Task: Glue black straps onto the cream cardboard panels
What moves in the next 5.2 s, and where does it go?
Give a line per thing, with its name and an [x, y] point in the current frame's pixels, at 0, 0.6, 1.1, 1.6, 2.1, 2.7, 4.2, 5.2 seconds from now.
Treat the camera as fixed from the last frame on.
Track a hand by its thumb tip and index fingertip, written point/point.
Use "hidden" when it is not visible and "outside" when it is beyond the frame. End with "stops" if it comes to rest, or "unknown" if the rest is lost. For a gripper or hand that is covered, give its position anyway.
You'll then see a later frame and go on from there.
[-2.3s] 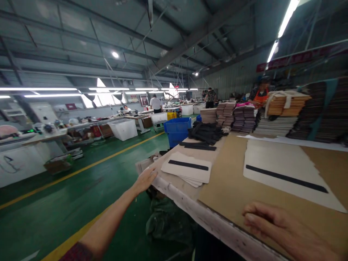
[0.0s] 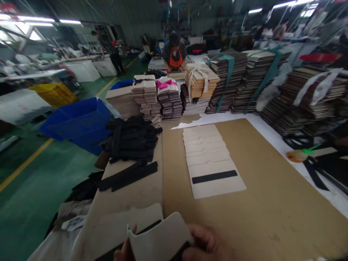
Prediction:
cream panel with black strap: hidden hidden hidden hidden hidden hidden [134, 248] [183, 228]

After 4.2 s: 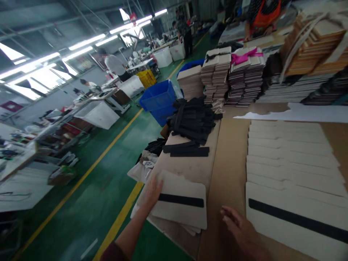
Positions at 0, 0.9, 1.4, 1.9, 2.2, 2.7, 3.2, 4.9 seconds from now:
cream panel with black strap: [179, 201] [228, 220] [292, 236] [300, 236] [302, 240] [302, 240] [302, 240] hidden
cream panel with black strap: hidden [179, 198] [179, 198] [179, 198] [179, 198] [178, 200] [178, 200] [294, 249]
right hand: [227, 215]/[223, 208] [263, 230]/[255, 219] outside outside [226, 227]/[223, 212] [200, 205]/[205, 193] [200, 199]/[201, 188] [227, 210]/[223, 198]

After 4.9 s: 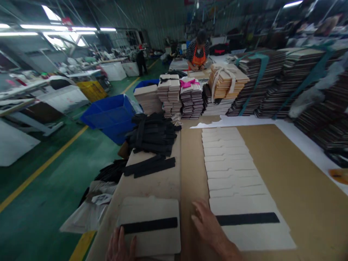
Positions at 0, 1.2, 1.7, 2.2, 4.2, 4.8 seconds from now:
cream panel with black strap: [150, 226] [159, 229] [243, 231] [246, 231] hidden hidden
cream panel with black strap: hidden hidden [147, 219] [147, 219] [245, 243] [256, 243]
left hand: [135, 237]/[125, 224] [134, 240]/[122, 227] [136, 237]/[131, 221] [132, 228]/[119, 220] [133, 227]/[123, 216] [126, 234]/[125, 226]
right hand: [200, 213]/[196, 202] [181, 220]/[180, 216] [278, 222]/[272, 215] [270, 219]/[271, 210] [284, 239]/[281, 226] [180, 225]/[178, 207]

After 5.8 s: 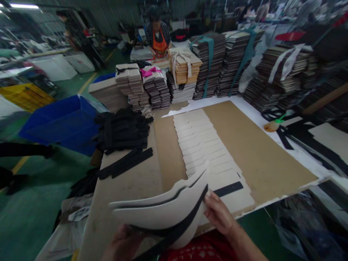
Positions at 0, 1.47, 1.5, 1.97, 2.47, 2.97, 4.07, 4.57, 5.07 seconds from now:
cream panel with black strap: [163, 216] [226, 206] [226, 206] [226, 207] [229, 206] [229, 204] [229, 204] [229, 204] [226, 204]
black strap: [179, 229] [225, 205] [225, 206] [226, 205] [226, 206] [220, 207] [211, 193] [144, 181] [135, 178]
left hand: [157, 230]/[158, 221] [200, 227]/[197, 220] [200, 227]/[198, 220] [203, 218]/[202, 207] [206, 214]/[205, 205] [204, 215]/[205, 205] [208, 217]/[207, 201] [142, 192]/[143, 199] unknown
right hand: [205, 198]/[200, 190] [258, 209]/[263, 209] [258, 209]/[263, 209] [264, 210]/[270, 211] [237, 210]/[232, 201] [222, 210]/[214, 204] [220, 187]/[216, 188] [232, 212]/[231, 211] [259, 208]/[257, 208]

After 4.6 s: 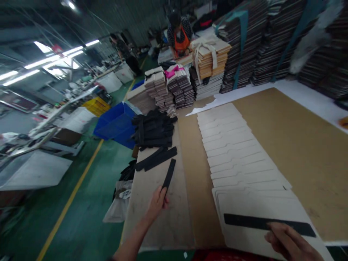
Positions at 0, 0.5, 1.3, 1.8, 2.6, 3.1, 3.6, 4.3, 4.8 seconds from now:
cream panel with black strap: [266, 225] [262, 221] [263, 224] [264, 228] [268, 235] [269, 238] [272, 243] [280, 254] [230, 209]
black strap: [169, 178] [160, 172] stops
right hand: [269, 237]/[268, 234] [320, 243]/[316, 242] [315, 242]/[313, 244] [316, 240]/[321, 247] [323, 252]/[314, 253] [324, 254]/[315, 250] outside unknown

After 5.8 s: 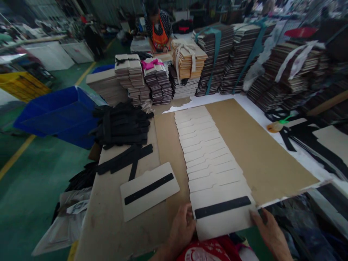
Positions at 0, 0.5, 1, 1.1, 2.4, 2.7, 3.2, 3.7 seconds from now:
cream panel with black strap: [223, 208] [235, 215] [196, 195] [171, 196] [152, 198] stops
left hand: [193, 220]/[193, 206] [198, 217]/[195, 211] [158, 218]/[159, 206] [133, 214]/[136, 207] [154, 211]/[151, 201] [195, 213]/[194, 195] [200, 206]/[195, 189] [200, 192]/[194, 179]

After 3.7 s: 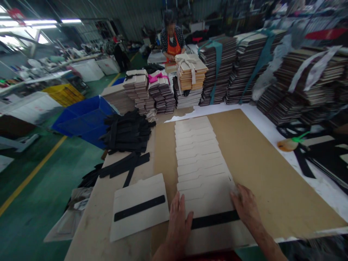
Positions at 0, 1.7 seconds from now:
left hand: [187, 213]/[184, 196] [188, 200]/[185, 184]

